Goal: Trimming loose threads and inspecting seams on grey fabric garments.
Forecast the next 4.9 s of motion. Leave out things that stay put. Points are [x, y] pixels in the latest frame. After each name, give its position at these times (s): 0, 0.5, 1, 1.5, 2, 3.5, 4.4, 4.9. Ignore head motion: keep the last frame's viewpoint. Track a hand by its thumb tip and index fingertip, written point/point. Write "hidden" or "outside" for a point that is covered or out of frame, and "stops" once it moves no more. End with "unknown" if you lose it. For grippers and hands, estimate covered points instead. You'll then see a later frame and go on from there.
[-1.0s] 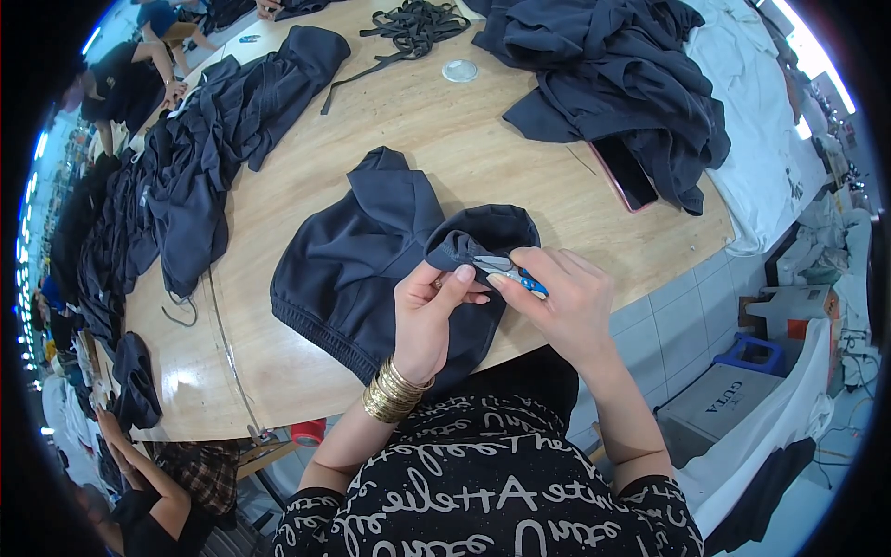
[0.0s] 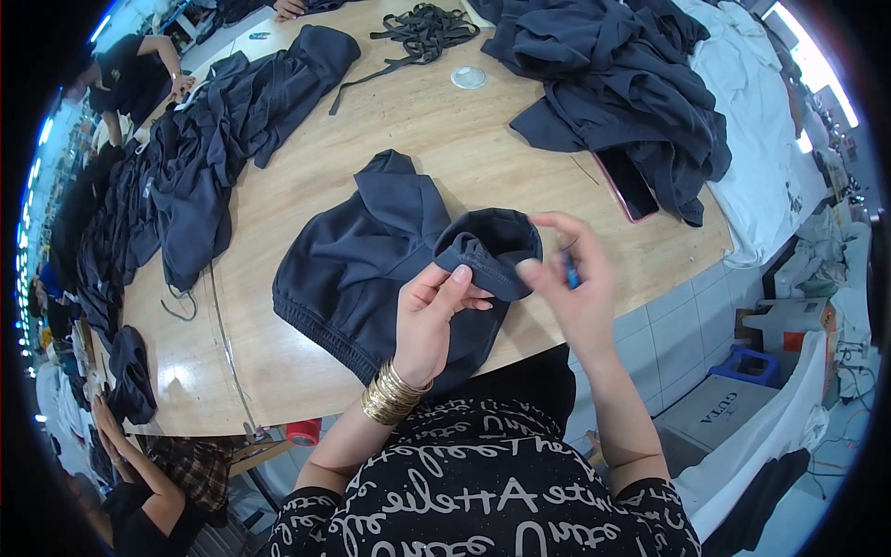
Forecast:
blue-handled thread snips: [568, 269] [536, 243] [537, 269] [542, 261] [543, 266] [531, 286] [528, 282] [554, 273]
left hand: [458, 269]/[479, 260] [461, 272]/[483, 266] [480, 277]/[490, 267] [494, 276]/[496, 269] [492, 281]/[497, 266] [492, 277]/[493, 257] [485, 275]/[491, 258] [483, 275]/[489, 258]
right hand: [526, 260]/[539, 233] [539, 246]/[539, 229] [506, 269]/[505, 254] [509, 266]/[508, 271] [511, 262]/[516, 269] [515, 290]/[539, 274] [510, 286]/[531, 272] [528, 273]/[542, 262]

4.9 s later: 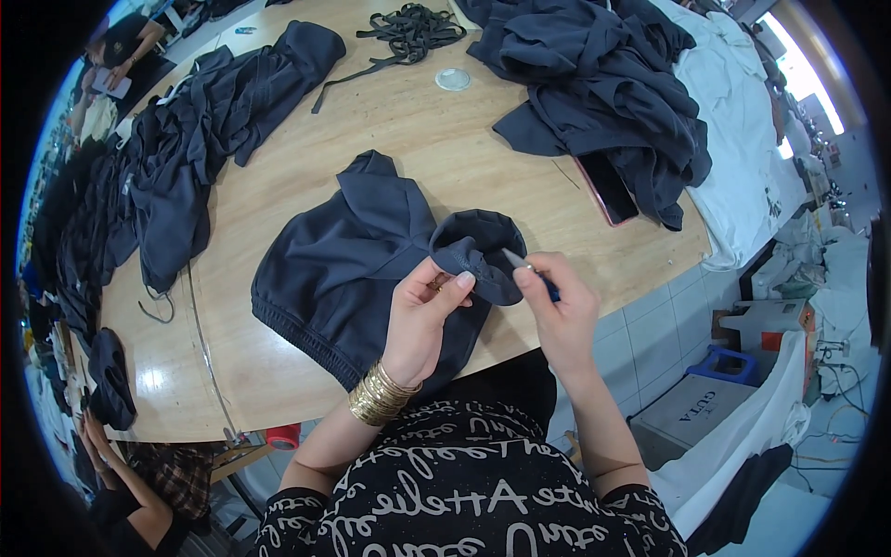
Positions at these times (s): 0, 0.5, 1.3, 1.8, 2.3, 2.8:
blue-handled thread snips: [536, 276] [556, 283] [542, 257] [554, 271] [533, 285] [532, 286]
left hand: [465, 278]/[471, 260] [460, 274]/[471, 263] [471, 275]/[478, 280] [452, 266]/[463, 265] [445, 267]/[454, 251] [460, 270]/[458, 266]
right hand: [511, 276]/[524, 265] [517, 278]/[533, 254] [515, 254]/[511, 250] [528, 266]/[524, 256] [508, 285]/[526, 251] [498, 279]/[515, 251]

